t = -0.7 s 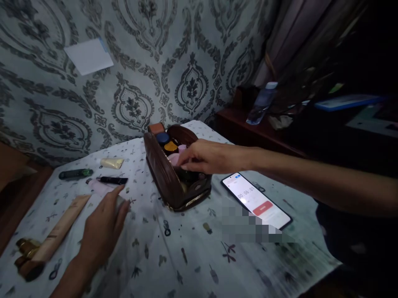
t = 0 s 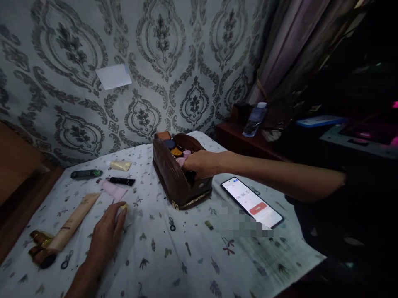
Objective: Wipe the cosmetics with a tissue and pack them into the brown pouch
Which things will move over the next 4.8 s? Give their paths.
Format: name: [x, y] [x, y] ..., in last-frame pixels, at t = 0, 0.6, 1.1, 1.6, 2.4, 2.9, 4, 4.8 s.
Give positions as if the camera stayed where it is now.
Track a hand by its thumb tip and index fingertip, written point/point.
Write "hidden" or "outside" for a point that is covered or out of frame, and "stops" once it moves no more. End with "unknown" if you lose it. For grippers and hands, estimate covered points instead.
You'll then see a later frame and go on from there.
small round yellow-lidded jar: [124, 207] [124, 207] [130, 207] [121, 210] [127, 210] [124, 211] [121, 217] [125, 214]
white tissue: hidden [105, 223] [124, 213] [123, 217] [120, 223] [115, 224] [114, 231] [114, 217]
left hand: [126, 210]/[126, 205] [102, 205]/[106, 201] [124, 212]/[125, 198] unknown
right hand: [198, 177]/[176, 171] [182, 164]/[178, 167] [133, 214]/[129, 206] [123, 221]/[119, 204] [120, 227]/[124, 206] [119, 223]/[122, 209] [115, 229]/[122, 213] [121, 226]/[120, 209]

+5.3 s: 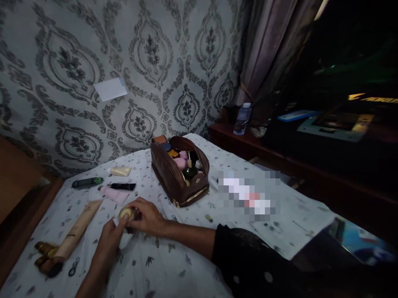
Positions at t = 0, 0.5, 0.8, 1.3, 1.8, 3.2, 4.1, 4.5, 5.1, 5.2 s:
small round yellow-lidded jar: [127, 214] [152, 209] [193, 158] [189, 169] [185, 172] hidden hidden [188, 179] stops
white tissue: [119, 225] [152, 202] [175, 187] [176, 179] stops
right hand: [126, 227]/[124, 211] [149, 219]/[144, 198] [191, 163]/[189, 153] [190, 173]/[184, 165] [190, 175]/[186, 175] [179, 172]/[178, 171] [178, 174]/[174, 173] [175, 174]/[172, 175] [178, 176]/[173, 174] [178, 171]/[173, 171]

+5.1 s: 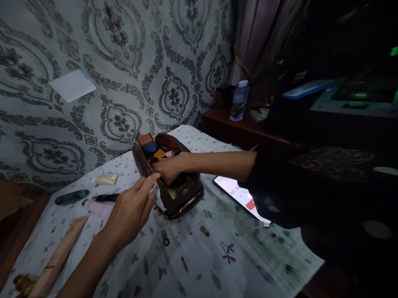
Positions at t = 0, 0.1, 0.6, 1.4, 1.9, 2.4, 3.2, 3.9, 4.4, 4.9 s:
white tissue: [157, 196] [157, 196] [157, 197] [156, 197] [137, 220] [137, 251] [88, 193] [81, 289] outside [106, 276]
dark green spray bottle: [72, 197] [72, 197] [72, 197] [72, 197] [72, 197] [72, 197] [65, 200] [113, 252] [118, 259] [112, 244]
left hand: [155, 190]/[161, 175] [154, 190]/[160, 175] [154, 193]/[159, 176] [154, 193]/[159, 174] [139, 216]/[143, 201] [136, 261]/[138, 241] [83, 199]/[90, 193] [74, 255]/[83, 242] [83, 254]/[95, 268] [83, 255]/[97, 229]
right hand: [164, 185]/[159, 181] [164, 179]/[159, 179] [164, 179]/[161, 178] [165, 173]/[163, 173] [147, 150]/[165, 163] [127, 259]/[152, 254] [118, 257]/[136, 259] [113, 274]/[110, 242] [126, 265]/[127, 256] [121, 279]/[120, 253]

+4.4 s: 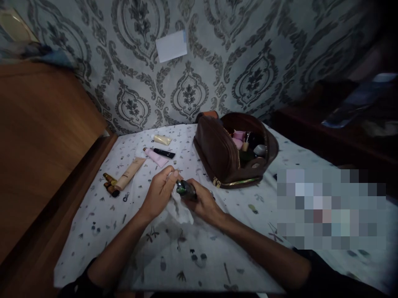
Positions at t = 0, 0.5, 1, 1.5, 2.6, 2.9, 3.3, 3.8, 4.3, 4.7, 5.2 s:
white tissue: [178, 208] [182, 193] [185, 195] [180, 192] [181, 208] [171, 192] [181, 189] [183, 191] [161, 199] [155, 199] [175, 193]
dark green spray bottle: [186, 190] [181, 179] [183, 194] [184, 196] [186, 190] [178, 194] [184, 189] [186, 191] [177, 192] [173, 192] [179, 189]
left hand: [179, 170]/[179, 184] [174, 172]/[174, 164] [180, 177]/[183, 183] [172, 172]/[179, 182] [188, 194]/[185, 191] [168, 175]/[171, 175] [190, 189]/[186, 187] [184, 193]/[187, 182] [161, 202]/[163, 191] [155, 202]/[156, 193] [174, 194]/[175, 181]
right hand: [184, 198]/[186, 193] [181, 204]/[181, 188] [180, 212]/[178, 196] [179, 208]/[178, 195] [187, 190]/[181, 182] [187, 188]/[183, 186] [187, 188]/[185, 187] [188, 188]/[185, 189] [189, 184]/[186, 182] [188, 187]/[183, 178] [186, 187]/[186, 186]

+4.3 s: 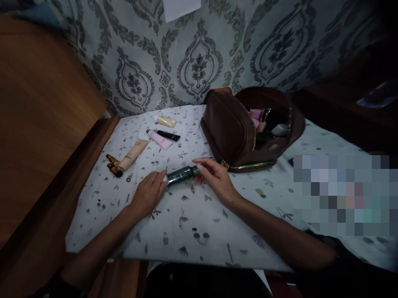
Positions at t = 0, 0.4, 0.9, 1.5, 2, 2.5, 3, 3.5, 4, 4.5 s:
white tissue: [165, 180] [159, 180] [180, 174] [171, 174] [157, 173] [184, 172] [169, 171] [154, 168] [193, 175] [161, 165]
dark green spray bottle: [182, 174] [178, 174] [185, 171] [179, 174] [176, 172] [177, 171] [177, 172] [175, 170] [170, 168] [178, 169]
left hand: [166, 182]/[167, 172] [159, 182]/[160, 174] [179, 175]/[180, 162] [172, 177]/[173, 167] [157, 173]/[161, 165] [182, 175]/[185, 162] [169, 171]/[170, 168] [155, 163]/[155, 168] [191, 177]/[194, 167] [160, 158]/[162, 163]
right hand: [196, 165]/[192, 163] [194, 168]/[190, 160] [193, 168]/[192, 167] [190, 172]/[189, 173] [189, 177]/[189, 168] [188, 178]/[190, 171] [188, 176]/[190, 172] [189, 176]/[189, 172] [193, 178]/[190, 174] [191, 174]/[189, 170]

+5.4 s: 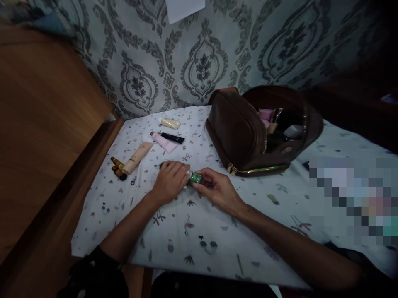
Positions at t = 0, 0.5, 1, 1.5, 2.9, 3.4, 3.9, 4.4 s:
white tissue: [188, 175] [164, 175] [192, 171] [170, 176] [164, 171] [197, 180] [182, 178] [260, 153]
dark green spray bottle: [185, 174] [183, 171] [191, 173] [187, 171] [184, 173] [189, 173] [207, 176] hidden
left hand: [188, 173]/[191, 168] [165, 160]/[165, 168] [191, 171]/[192, 167] [170, 163]/[174, 166] [163, 158]/[164, 167] [202, 185]/[203, 168] [198, 188]/[194, 174] [276, 151]/[285, 125]
right hand: [193, 183]/[194, 177] [199, 170]/[197, 171] [196, 178]/[196, 171] [196, 179]/[196, 171] [194, 183]/[193, 170] [199, 175]/[206, 176] [229, 170]/[233, 175] unknown

